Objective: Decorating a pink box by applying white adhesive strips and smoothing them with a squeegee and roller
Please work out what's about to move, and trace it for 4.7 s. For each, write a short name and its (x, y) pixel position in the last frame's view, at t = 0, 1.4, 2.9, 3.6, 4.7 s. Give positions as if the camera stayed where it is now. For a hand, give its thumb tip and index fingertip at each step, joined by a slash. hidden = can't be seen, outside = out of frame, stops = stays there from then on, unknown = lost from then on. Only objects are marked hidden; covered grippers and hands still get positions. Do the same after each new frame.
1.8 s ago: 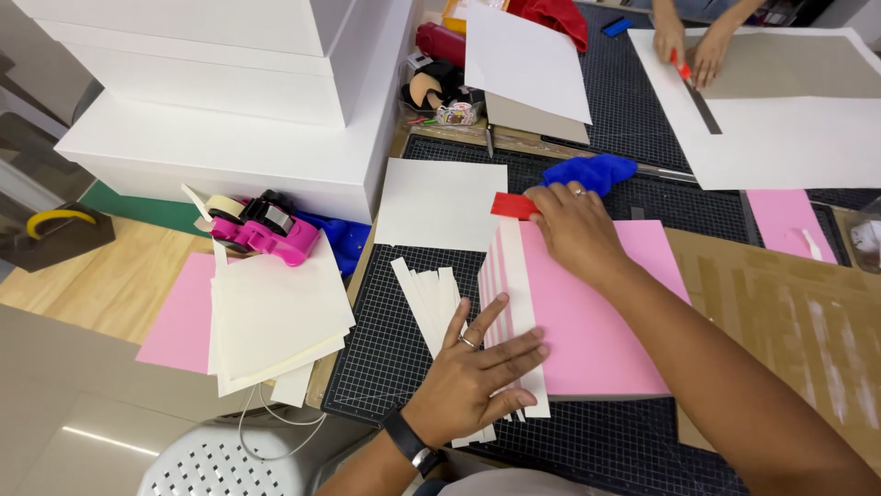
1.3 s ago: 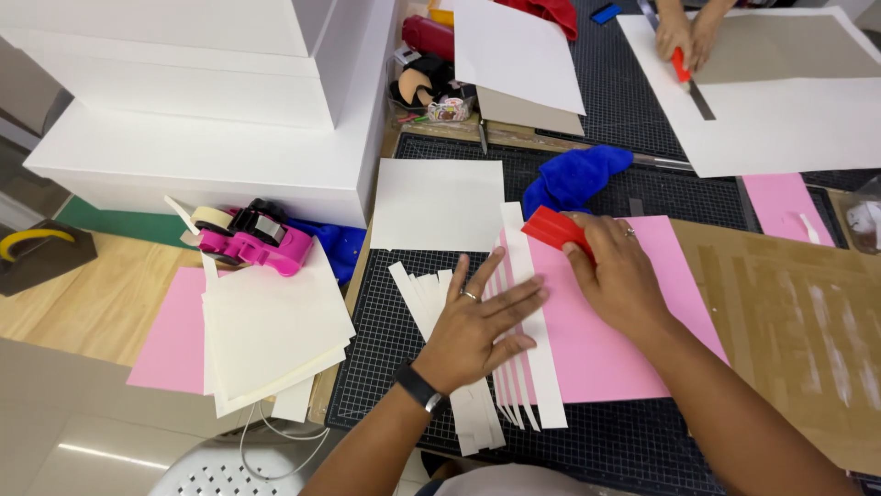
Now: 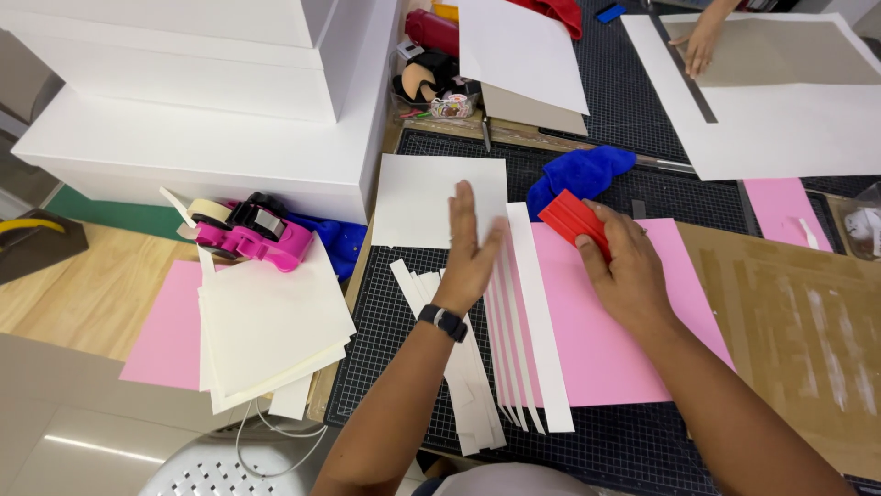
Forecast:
left hand: (503, 218)/(466, 182) (529, 286)/(468, 226) (529, 373)/(464, 277) (549, 380)/(485, 273) (542, 408)/(480, 284)

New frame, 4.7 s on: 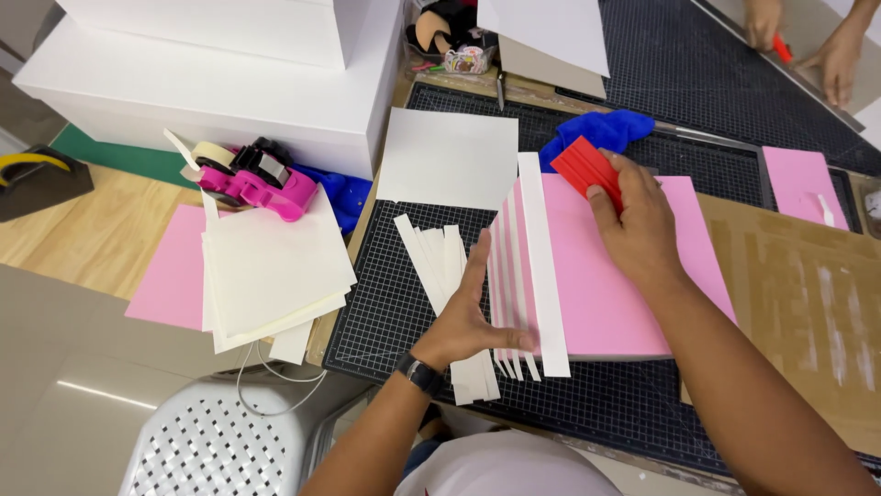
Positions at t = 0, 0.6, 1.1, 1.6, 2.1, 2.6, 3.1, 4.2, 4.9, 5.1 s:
red squeegee: (586, 169) (587, 170) (565, 261) (549, 310) (542, 316) (568, 300) (572, 307) (566, 298) (533, 187) (530, 173)
left hand: (538, 350)/(483, 231) (534, 320)/(550, 256) (529, 398)/(544, 329) (527, 411)/(540, 347) (480, 267)/(549, 248) (477, 254)/(547, 241) (490, 227)/(547, 226) (487, 209)/(535, 198) (490, 215)/(481, 150) (491, 212)/(483, 149)
right hand: (591, 189)/(607, 158) (593, 191)/(609, 157) (576, 272)/(551, 231) (564, 318)/(538, 275) (576, 323)/(536, 289) (581, 314)/(548, 272) (596, 314)/(585, 299) (583, 305)/(584, 294) (549, 196)/(548, 182) (547, 182)/(545, 169)

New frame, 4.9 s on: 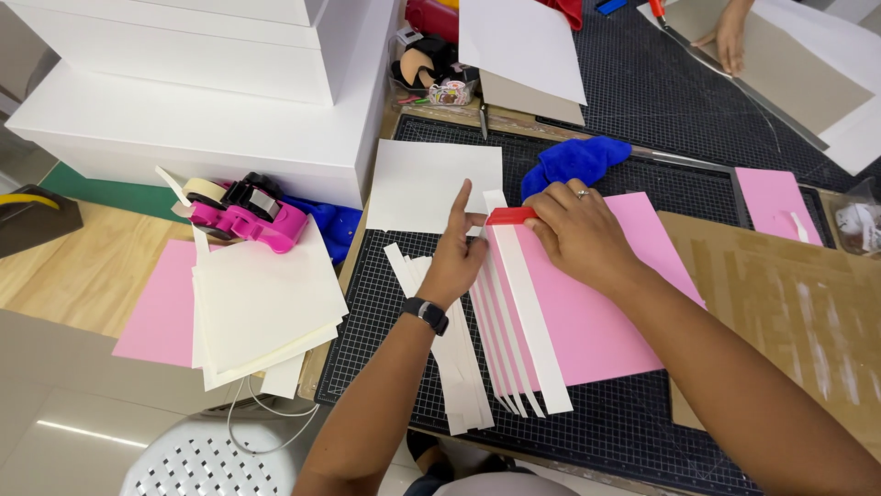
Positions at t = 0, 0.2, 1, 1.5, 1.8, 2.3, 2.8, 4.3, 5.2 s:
red squeegee: (515, 216) (512, 203) (541, 199) (546, 217) (547, 218) (547, 217) (506, 248) (502, 322) (520, 361)
left hand: (475, 244)/(463, 182) (476, 241)/(465, 181) (490, 231)/(446, 183) (495, 222)/(450, 182) (495, 217)/(446, 184) (465, 215)/(439, 192) (486, 234)/(493, 215) (493, 230)/(504, 225) (490, 234)/(504, 229)
right hand: (531, 225)/(530, 211) (528, 212)/(526, 198) (549, 211)/(547, 183) (551, 229)/(551, 192) (551, 232)/(550, 196) (547, 231)/(549, 188) (518, 257)/(505, 237) (523, 321)/(517, 315) (562, 365)/(522, 339)

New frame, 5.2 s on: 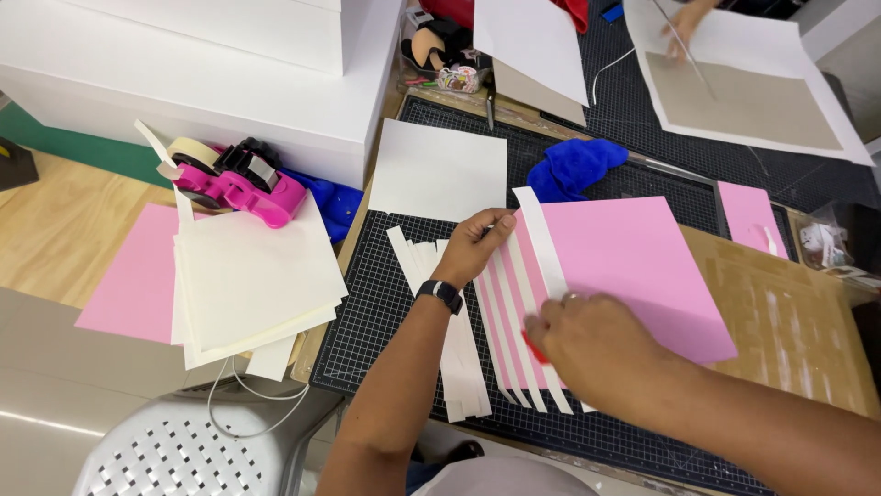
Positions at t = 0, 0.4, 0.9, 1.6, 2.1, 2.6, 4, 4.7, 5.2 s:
pink box with white stripes: (597, 295) (598, 293) (602, 294) (605, 295) (604, 295) (600, 294) (607, 296) (614, 295) (627, 294)
red squeegee: (535, 346) (537, 345) (556, 365) (571, 348) (533, 251) (564, 200) (545, 318) (584, 374) (645, 252)
left hand: (510, 219)/(522, 216) (509, 221)/(521, 221) (511, 221)/(522, 219) (513, 222)/(527, 231) (517, 221)/(524, 234) (513, 215)/(524, 221) (527, 241)/(533, 228) (532, 241)/(539, 231) (568, 335)/(522, 260)
right hand: (578, 351)/(538, 325) (589, 346)/(535, 326) (599, 364)/(567, 354) (614, 349)/(565, 321) (553, 255)/(533, 240) (572, 215)/(560, 180) (558, 308)/(545, 310) (602, 380)/(558, 361) (645, 264)/(655, 229)

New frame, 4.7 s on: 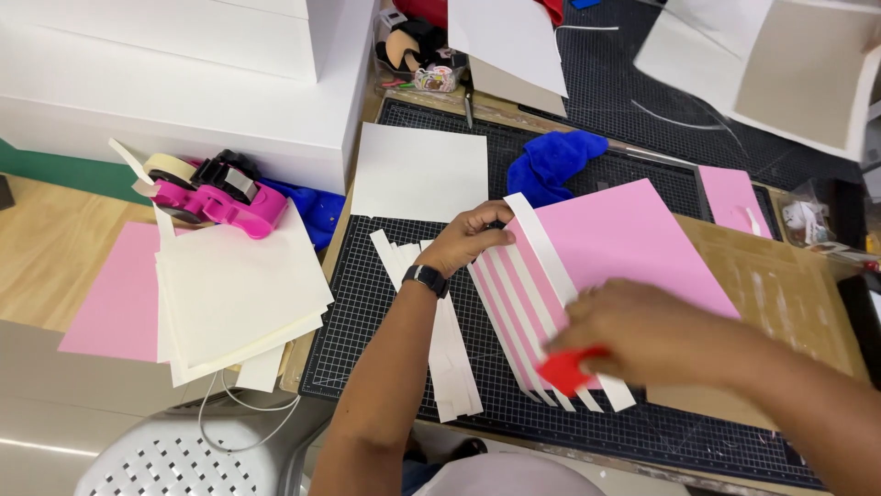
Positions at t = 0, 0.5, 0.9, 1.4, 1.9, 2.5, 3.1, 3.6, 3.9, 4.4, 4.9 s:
pink box with white stripes: (597, 287) (608, 285) (635, 289) (637, 283) (644, 283) (649, 283) (613, 281) (616, 285) (612, 282) (608, 281) (602, 281)
red squeegee: (570, 368) (625, 242) (630, 267) (616, 366) (610, 345) (606, 332) (556, 222) (558, 189) (564, 207) (560, 201) (543, 200)
left hand: (513, 237)/(520, 226) (552, 329)/(503, 256) (562, 326)/(558, 273) (571, 290)/(585, 265) (575, 287)/(588, 264) (576, 284)/(589, 254) (496, 200)/(490, 168) (483, 192)/(498, 168) (477, 191)/(496, 170) (476, 190)/(495, 170) (491, 222)/(479, 174)
right hand: (587, 373)/(544, 356) (624, 254)/(632, 218) (633, 284)/(630, 238) (632, 367)/(613, 346) (626, 348)/(611, 329) (622, 335)/(610, 319) (563, 226)/(555, 206) (563, 197)/(559, 179) (574, 211)/(569, 195) (571, 205)/(568, 190) (552, 208)/(551, 189)

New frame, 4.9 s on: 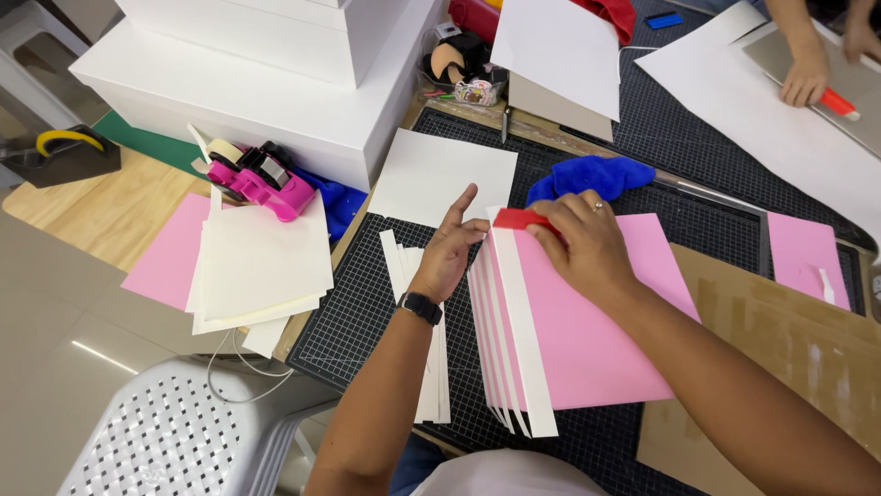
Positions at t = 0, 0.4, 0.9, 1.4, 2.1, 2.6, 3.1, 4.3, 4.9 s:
pink box with white stripes: (585, 313) (577, 317) (563, 325) (564, 335) (563, 341) (563, 332) (569, 329) (563, 322) (563, 324)
red squeegee: (523, 219) (498, 207) (753, 424) (631, 485) (617, 391) (541, 332) (598, 306) (564, 291) (544, 288)
left hand: (477, 235)/(475, 187) (488, 248)/(487, 188) (456, 327)/(492, 256) (472, 382)/(457, 365) (515, 358)/(534, 341) (528, 335)/(556, 307) (526, 343)/(560, 320) (523, 327)/(559, 310) (521, 335)/(555, 323)
right hand: (533, 228)/(532, 208) (514, 212)/(506, 200) (752, 426)/(778, 425) (619, 490)/outside (593, 389)/(645, 397) (522, 344)/(563, 325) (581, 317)/(635, 293) (553, 301)/(598, 293) (532, 296)/(571, 276)

